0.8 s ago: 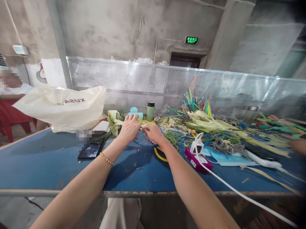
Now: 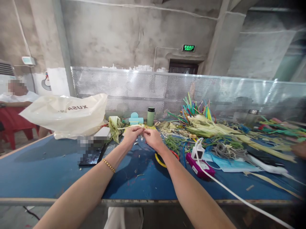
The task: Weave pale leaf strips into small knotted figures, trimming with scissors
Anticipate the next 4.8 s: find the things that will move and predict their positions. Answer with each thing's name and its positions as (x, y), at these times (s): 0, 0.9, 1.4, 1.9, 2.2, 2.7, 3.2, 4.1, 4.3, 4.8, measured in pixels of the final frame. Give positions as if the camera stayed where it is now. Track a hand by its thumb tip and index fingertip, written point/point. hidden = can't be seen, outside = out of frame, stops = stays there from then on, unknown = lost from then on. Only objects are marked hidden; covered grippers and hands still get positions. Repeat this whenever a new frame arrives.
pale leaf strips: (143, 128) (147, 137) (146, 135) (147, 136) (148, 137) (148, 137) (150, 141) (151, 140) (151, 139) (153, 142)
left hand: (144, 129)/(145, 131) (151, 134)/(149, 134) (143, 130)/(142, 130) (144, 133)/(145, 133) (144, 133)/(145, 133) (147, 134)/(146, 133) (149, 138)/(148, 137) (148, 139)/(148, 141) (147, 139)/(147, 141) (149, 142)/(148, 144)
right hand: (145, 133)/(143, 136) (151, 123)/(153, 125) (146, 127)/(147, 133) (150, 129)/(149, 130) (149, 130)/(148, 131) (150, 130)/(149, 132) (150, 133)/(146, 136) (148, 128)/(144, 127) (148, 128)/(145, 126) (150, 124)/(152, 128)

